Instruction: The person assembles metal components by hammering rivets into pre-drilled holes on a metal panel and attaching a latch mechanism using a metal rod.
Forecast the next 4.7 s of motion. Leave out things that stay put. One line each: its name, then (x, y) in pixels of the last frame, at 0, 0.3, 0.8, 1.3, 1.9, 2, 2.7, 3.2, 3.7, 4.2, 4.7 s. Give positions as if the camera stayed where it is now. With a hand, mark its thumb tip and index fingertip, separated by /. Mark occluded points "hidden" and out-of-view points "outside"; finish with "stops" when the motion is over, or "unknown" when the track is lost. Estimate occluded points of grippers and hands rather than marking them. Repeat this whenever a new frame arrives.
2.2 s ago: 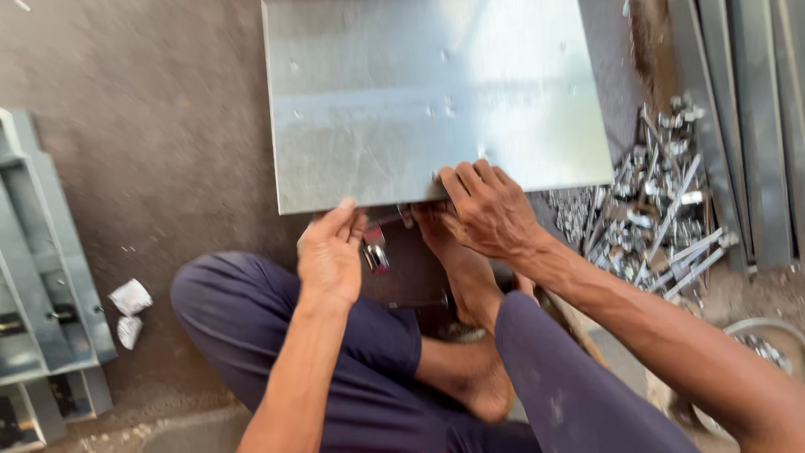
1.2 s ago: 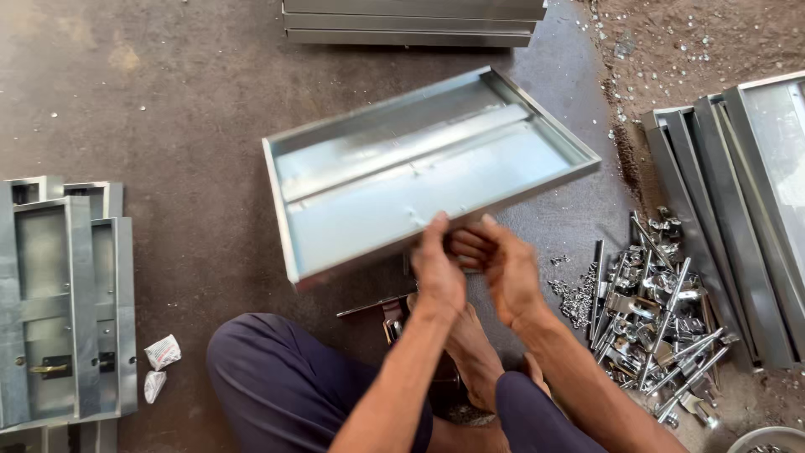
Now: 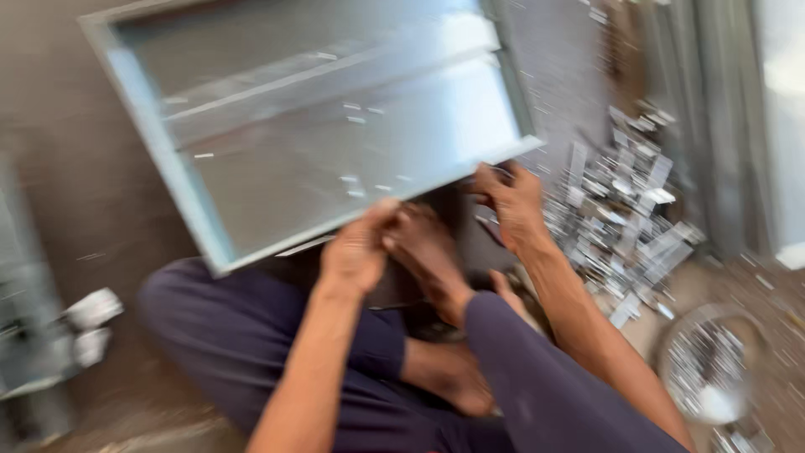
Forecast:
galvanized metal tray panel: (321, 120) (349, 125) (317, 111) (311, 108) (321, 103) (340, 112) (358, 82) (375, 85) (370, 72) (386, 62) (386, 62)
wooden-handled hammer: (533, 306) (568, 304) (469, 211) (597, 122) (458, 175) (486, 96) (455, 193) (536, 200) (537, 221) (525, 289) (525, 289)
left hand: (387, 205)/(390, 206) (377, 202)/(366, 187) (372, 190)/(367, 187) (364, 191)/(357, 181) (359, 197)/(360, 185) (324, 192)/(340, 188) (369, 181)/(347, 164) (371, 184)/(350, 169) (372, 179)/(348, 170) (448, 152)/(463, 162) (350, 143)/(399, 151)
right hand: (479, 167)/(478, 163) (564, 332)/(589, 315) (502, 266)/(495, 254) (505, 249)/(501, 253) (482, 226)/(488, 233) (466, 177)/(498, 176) (488, 249)/(484, 257) (483, 273)/(503, 259) (543, 283)/(539, 263) (560, 262)/(561, 252) (547, 177)/(548, 169)

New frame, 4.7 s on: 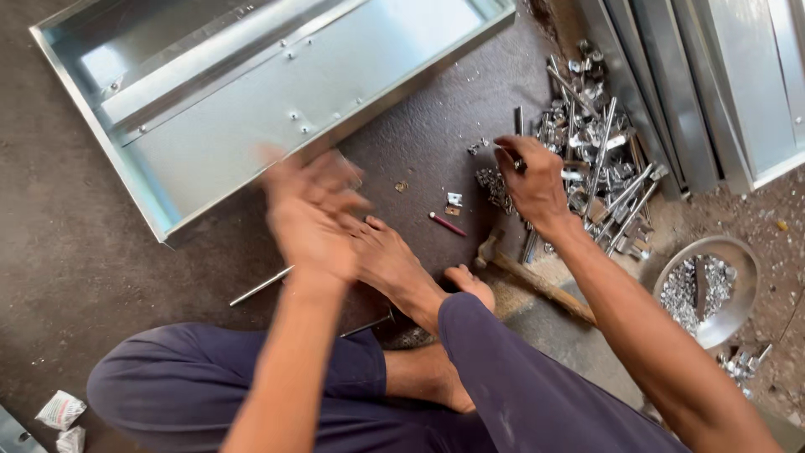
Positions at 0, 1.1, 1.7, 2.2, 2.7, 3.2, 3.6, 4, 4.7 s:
galvanized metal tray panel: (264, 82) (264, 82) (264, 82) (304, 67) (210, 29) (161, 51) (285, 96) (281, 69) (261, 126)
wooden-handled hammer: (535, 279) (535, 279) (535, 279) (535, 279) (535, 279) (535, 279) (535, 279) (535, 279) (475, 275)
small metal latch bracket: (453, 203) (425, 173) (430, 198) (392, 175) outside outside hidden hidden hidden
left hand: (273, 161)/(332, 156) (424, 186)/(422, 183) (422, 196)/(425, 190) (315, 140)/(315, 84) outside outside (310, 201)/(289, 164) (284, 147)/(292, 138) (320, 232)/(302, 215)
right hand: (497, 151)/(497, 142) (437, 186)/(441, 177) (440, 198)/(434, 186) (410, 175)/(402, 154) outside (229, 1)/outside (344, 116)/(340, 127) (337, 125)/(341, 131) (489, 279)/(513, 253)

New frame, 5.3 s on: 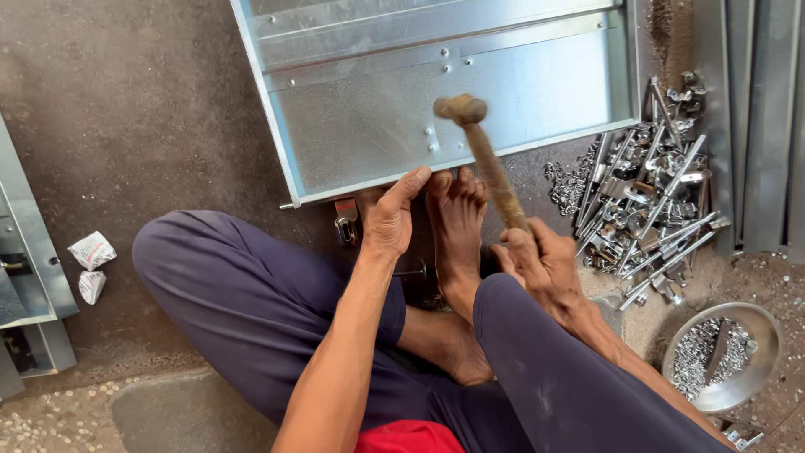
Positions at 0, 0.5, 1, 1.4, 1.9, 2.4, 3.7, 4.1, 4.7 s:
galvanized metal tray panel: (440, 69) (443, 70) (433, 42) (522, 111) outside outside outside outside outside
wooden-handled hammer: (493, 176) (486, 182) (546, 224) (604, 289) (533, 171) hidden (476, 141) (667, 176) (515, 179)
rectangular steel anvil block: (476, 98) (476, 98) (476, 98) (476, 98) (415, 154) hidden (396, 130) stops
left hand: (422, 173)/(416, 156) (423, 171)/(412, 146) (420, 163)/(417, 152) (471, 179)/(472, 172) (387, 57)/(383, 72) (397, 101)/(396, 117) (331, 72)/(294, 68) (330, 75)/(296, 71) (317, 66)/(286, 65)
right hand: (512, 228)/(510, 239) (526, 227)/(525, 233) (556, 257)/(565, 270) (521, 241)/(544, 207) (413, 166)/(422, 146) (425, 127)/(437, 84) (502, 201)/(497, 198) (553, 189)/(527, 188) (528, 227)/(528, 232)

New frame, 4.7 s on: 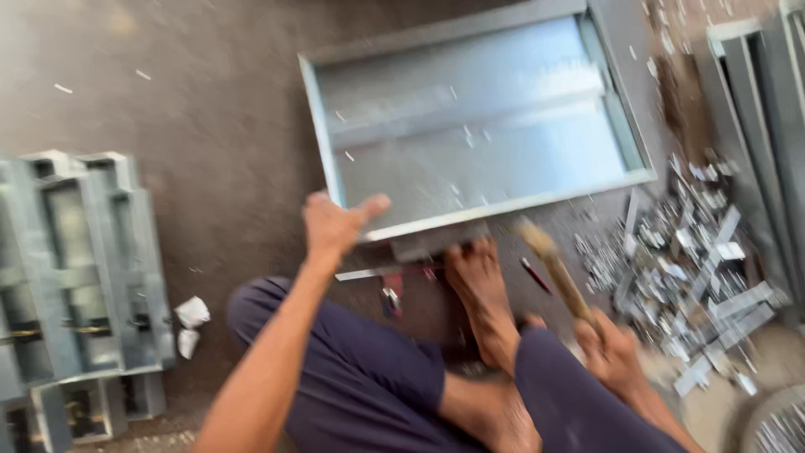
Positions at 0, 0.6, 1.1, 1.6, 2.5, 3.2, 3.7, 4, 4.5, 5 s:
galvanized metal tray panel: (472, 120) (505, 125) (398, 172) (462, 154) (464, 165) stops
wooden-handled hammer: (560, 277) (568, 259) (581, 291) stops
latch rod with hasp: (390, 283) (390, 283) (390, 283) (390, 283) (348, 310) (482, 174) (492, 177) (471, 163) (434, 173) (446, 172)
small metal latch bracket: hidden hidden hidden (381, 154) (424, 195) (424, 195) (424, 195) (424, 195) hidden hidden
left hand: (383, 198)/(359, 197) (437, 251)/(431, 218) (244, 118)/(273, 117) (408, 299)/(413, 280) (361, 319)/(388, 310) (542, 182)/(545, 178) (556, 180)/(554, 178) (530, 160)/(533, 156) (452, 170)/(451, 159) (460, 170)/(451, 161)
right hand: (578, 323)/(579, 328) (584, 297)/(591, 284) (516, 321)/(510, 306) (564, 241)/(550, 248) (646, 258)/(640, 256) (621, 209)/(631, 212) (630, 206)/(626, 201) (610, 220)/(606, 216) (579, 179)/(578, 170) (463, 147)/(459, 147)

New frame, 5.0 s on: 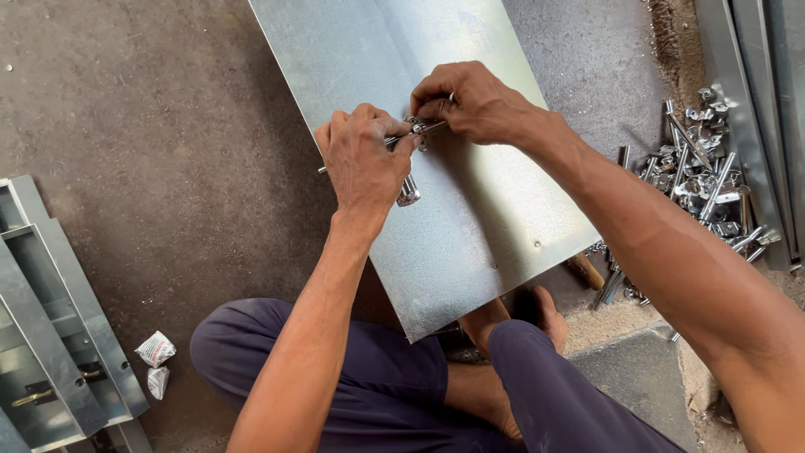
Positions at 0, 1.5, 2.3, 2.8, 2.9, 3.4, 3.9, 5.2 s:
galvanized metal tray panel: (421, 145) (421, 145) (421, 145) (393, 144) (399, 143) (742, 69) (389, 164) (352, 70)
latch rod with hasp: (402, 145) (403, 140) (400, 140) (380, 154) (392, 144) (429, 191) (461, 232) (402, 125)
left hand: (418, 142)/(407, 133) (415, 135)/(411, 122) (411, 135)/(408, 121) (372, 202)/(347, 166) (395, 217)/(352, 153) (722, 404)/outside (398, 319)/(423, 290) (332, 86)/(346, 61)
right hand: (419, 113)/(415, 112) (433, 132)/(448, 101) (429, 138)/(453, 95) (425, 142)/(410, 124) (435, 125)/(414, 100) (794, 155)/(756, 102) (433, 205)/(422, 190) (405, 134)/(420, 122)

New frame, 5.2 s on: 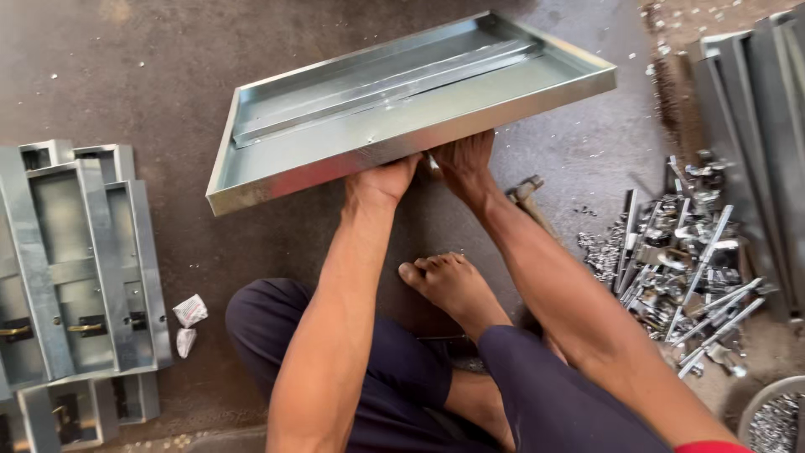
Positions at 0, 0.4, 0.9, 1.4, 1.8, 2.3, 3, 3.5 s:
galvanized metal tray panel: (402, 107) (388, 165) (378, 173) (389, 174) (383, 172) (390, 171) (422, 163) (428, 148)
wooden-handled hammer: (535, 211) (544, 245) (570, 249) (472, 190) (587, 191) (467, 186) (516, 133) (506, 121)
latch rod with hasp: (431, 161) (440, 270) (441, 268) (450, 264) (443, 263) (443, 270) (469, 253) (466, 240)
left hand: (383, 122)/(394, 108) (385, 212)/(392, 212) (393, 205)/(396, 207) (399, 202)/(396, 203) (399, 204)/(393, 205) (406, 207)/(398, 206) (430, 220)/(422, 215) (444, 276)/(414, 217)
right hand: (433, 166)/(446, 159) (560, 261)/(585, 253) (596, 287)/(606, 273) (509, 253)/(505, 266) (515, 247)/(515, 259) (509, 252)/(519, 267) (529, 220)/(544, 208) (517, 211)/(538, 199)

